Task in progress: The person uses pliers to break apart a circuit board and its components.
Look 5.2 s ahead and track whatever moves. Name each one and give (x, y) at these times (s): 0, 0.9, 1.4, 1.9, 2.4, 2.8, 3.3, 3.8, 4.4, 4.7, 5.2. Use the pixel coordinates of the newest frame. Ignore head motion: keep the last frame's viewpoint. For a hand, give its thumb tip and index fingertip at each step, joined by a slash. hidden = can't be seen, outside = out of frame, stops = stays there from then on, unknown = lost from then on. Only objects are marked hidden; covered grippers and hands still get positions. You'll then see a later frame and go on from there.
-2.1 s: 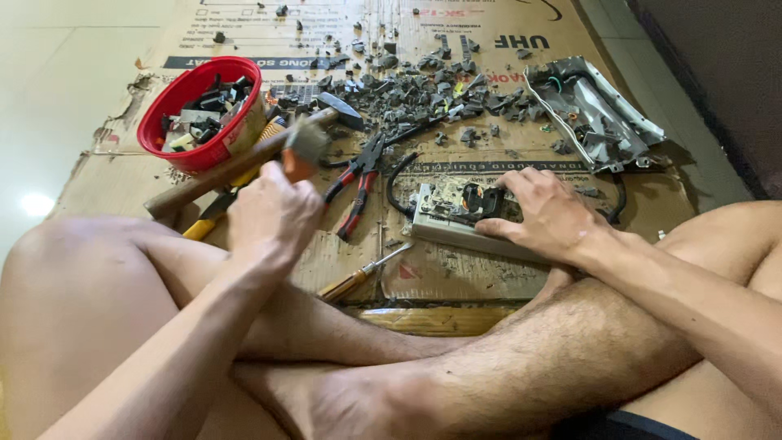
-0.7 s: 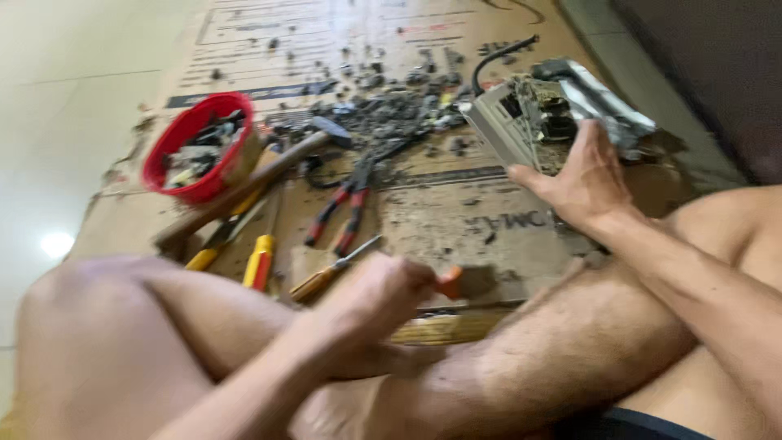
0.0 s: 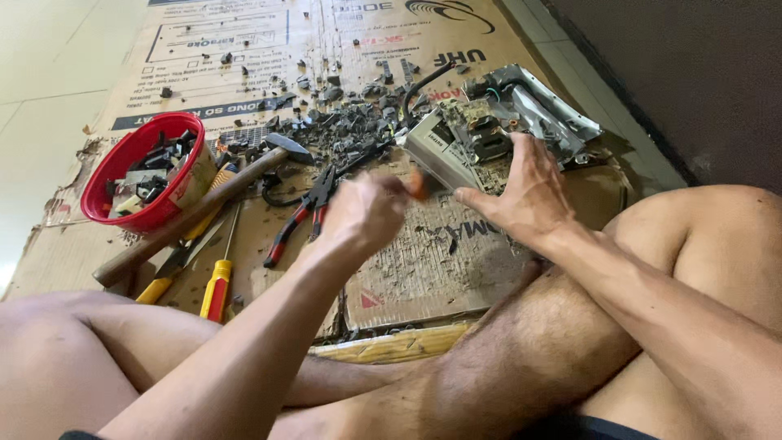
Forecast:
orange-handled paintbrush: (415, 185) (294, 212) (292, 224) stops
circuit board with black transformer: (486, 144) (435, 231) (425, 221) stops
gray power supply box with black cables: (457, 159) (446, 257) stops
amber-handled flat screwdriver: (323, 268) (323, 268) (347, 249) (359, 247) (370, 244) (379, 242) (381, 240) (374, 246) (375, 245) stops
left hand: (416, 198)/(420, 203) (326, 293)/(312, 281) (338, 269)/(346, 274) (372, 286)/(384, 272) (386, 266)/(391, 266) (357, 246)/(371, 247) (361, 256)/(377, 265) (370, 255)/(374, 249) (390, 268)/(399, 267) (371, 258)/(386, 258) (373, 266)/(388, 255)
right hand: (458, 190)/(510, 139) (411, 252)/(425, 199) (404, 241)/(420, 202) (401, 242)/(426, 202) (404, 242)/(425, 204) (409, 240)/(424, 207) (403, 243)/(425, 204) (407, 247)/(426, 205) (414, 241)/(429, 203) (401, 241)/(428, 203) (404, 241)/(431, 199)

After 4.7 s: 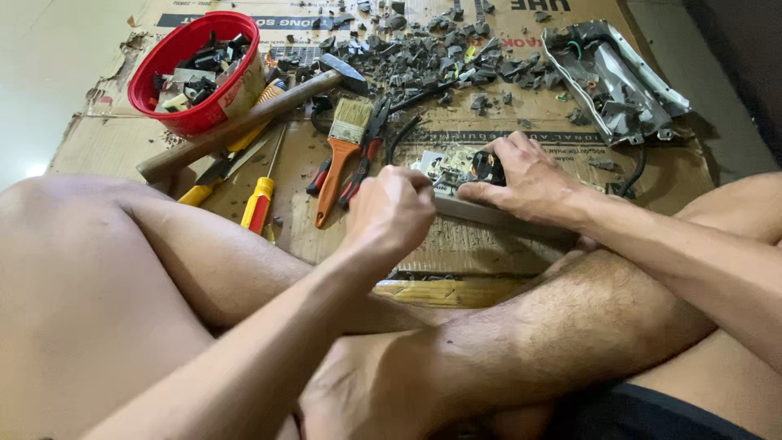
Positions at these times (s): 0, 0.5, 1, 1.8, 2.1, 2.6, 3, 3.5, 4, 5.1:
left hand: (426, 195)/(439, 200) (425, 205)/(440, 197) (425, 204)/(435, 194) (440, 190)/(459, 191) (422, 190)/(432, 203) (401, 208)/(417, 202) (413, 201)/(422, 209) (413, 203)/(430, 189) (414, 195)/(426, 184) (420, 187)/(432, 195)

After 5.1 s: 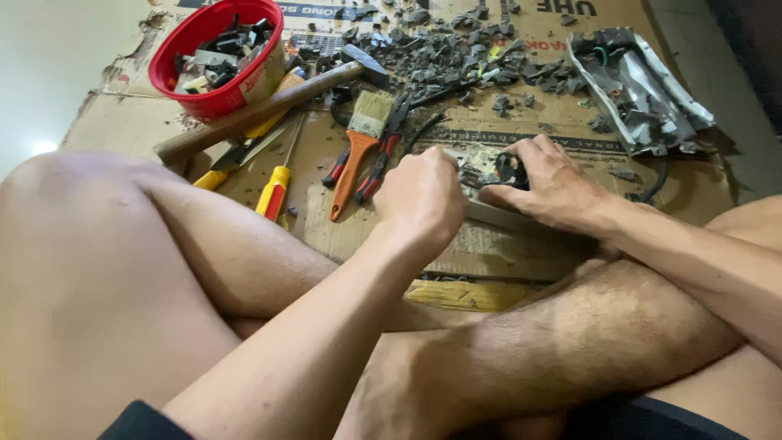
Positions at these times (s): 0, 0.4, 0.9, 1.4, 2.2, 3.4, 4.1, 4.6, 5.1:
amber-handled flat screwdriver: hidden hidden (472, 179) (476, 187) (475, 189) stops
left hand: (439, 187)/(450, 195) (449, 203)/(462, 205) (462, 191)/(461, 193) (458, 197)/(474, 201) (461, 202)/(475, 208) (448, 231)/(460, 226) (446, 218)/(455, 224) (467, 219)/(464, 228) (464, 217)/(464, 221)

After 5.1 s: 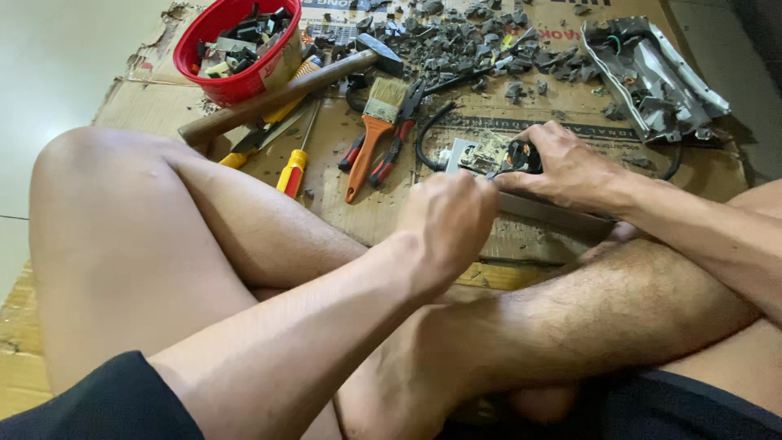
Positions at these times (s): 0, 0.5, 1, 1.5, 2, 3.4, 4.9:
circuit board with black transformer: (514, 156) (518, 156) (515, 159) (532, 162) (533, 187) (516, 204) (513, 204)
amber-handled flat screwdriver: (491, 175) (499, 173) (497, 170) (492, 195) (495, 173) (483, 173) (484, 185)
left hand: (479, 198)/(478, 203) (473, 195)/(480, 204) (490, 182)/(493, 187) (492, 216)/(488, 212) (496, 185)/(496, 174) (475, 184)/(489, 181) (484, 189)/(485, 194)
right hand: (492, 181)/(520, 142) (500, 183)/(521, 144) (504, 181)/(517, 145) (536, 188)/(547, 144) (500, 163)/(539, 149) (494, 184)/(503, 139) (490, 180)/(506, 143)

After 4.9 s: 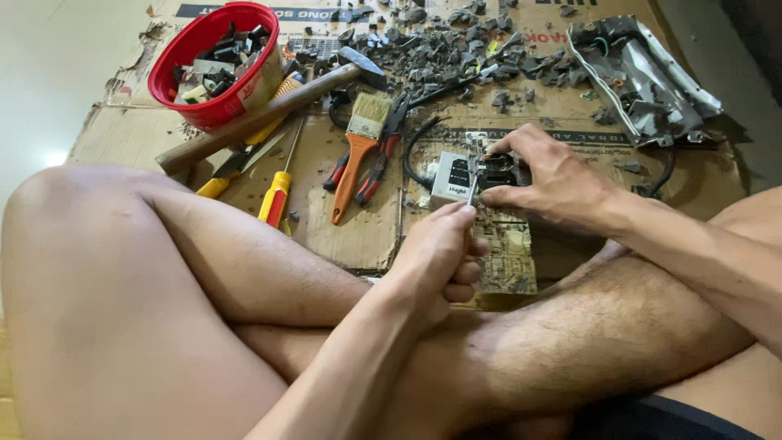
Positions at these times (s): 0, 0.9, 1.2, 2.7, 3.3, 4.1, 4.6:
circuit board with black transformer: (502, 218) (495, 215) (489, 215) (484, 214) (487, 211) (480, 214) (477, 212)
amber-handled flat screwdriver: (470, 202) (474, 172) (468, 177) (463, 181) (462, 181) (458, 189) (442, 184)
left hand: (470, 207)/(473, 209) (473, 173)/(464, 199) (459, 181)/(456, 208) (452, 192)/(454, 210) (462, 182)/(470, 180) (444, 203)/(450, 224) (444, 196)/(441, 212)
right hand: (478, 194)/(493, 155) (484, 193)/(500, 149) (479, 193)/(495, 152) (474, 158)/(506, 167) (486, 166)/(505, 165) (483, 163)/(501, 167) (486, 173)/(502, 166)

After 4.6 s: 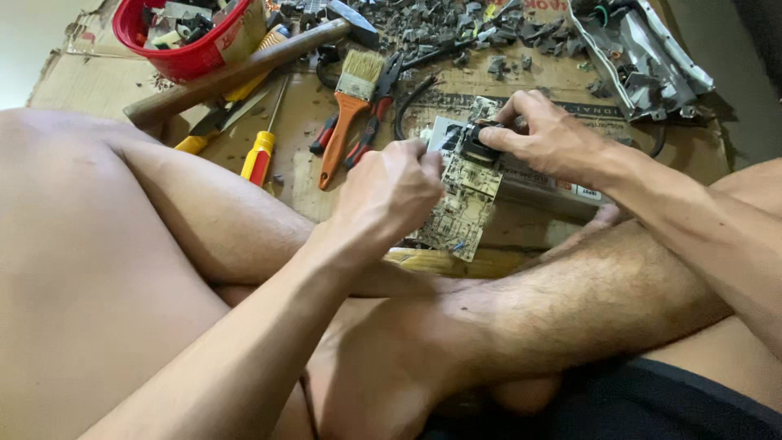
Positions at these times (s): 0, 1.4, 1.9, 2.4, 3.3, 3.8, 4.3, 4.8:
circuit board with black transformer: (469, 181) (462, 180) (460, 180) (469, 181) (466, 181) (462, 178) (459, 177) (445, 176)
amber-handled flat screwdriver: (436, 147) (439, 147) (444, 138) (445, 151) (450, 146) (371, 127) (395, 211) (395, 211)
yellow and red screwdriver: (263, 143) (263, 143) (263, 143) (263, 143) (263, 143) (263, 143) (263, 143) (303, 164)
left hand: (438, 158)/(434, 178) (429, 147)/(442, 155) (431, 150)/(411, 157) (440, 171)/(417, 179) (442, 143)/(440, 169) (366, 131)/(349, 153) (342, 138)/(319, 136) (319, 159)/(297, 135)
right hand: (481, 139)/(497, 133) (463, 162)/(499, 122) (459, 165)/(496, 122) (464, 167)/(501, 125) (460, 159)/(499, 125) (458, 150)/(498, 120) (474, 130)/(493, 131) (471, 122)/(467, 117)

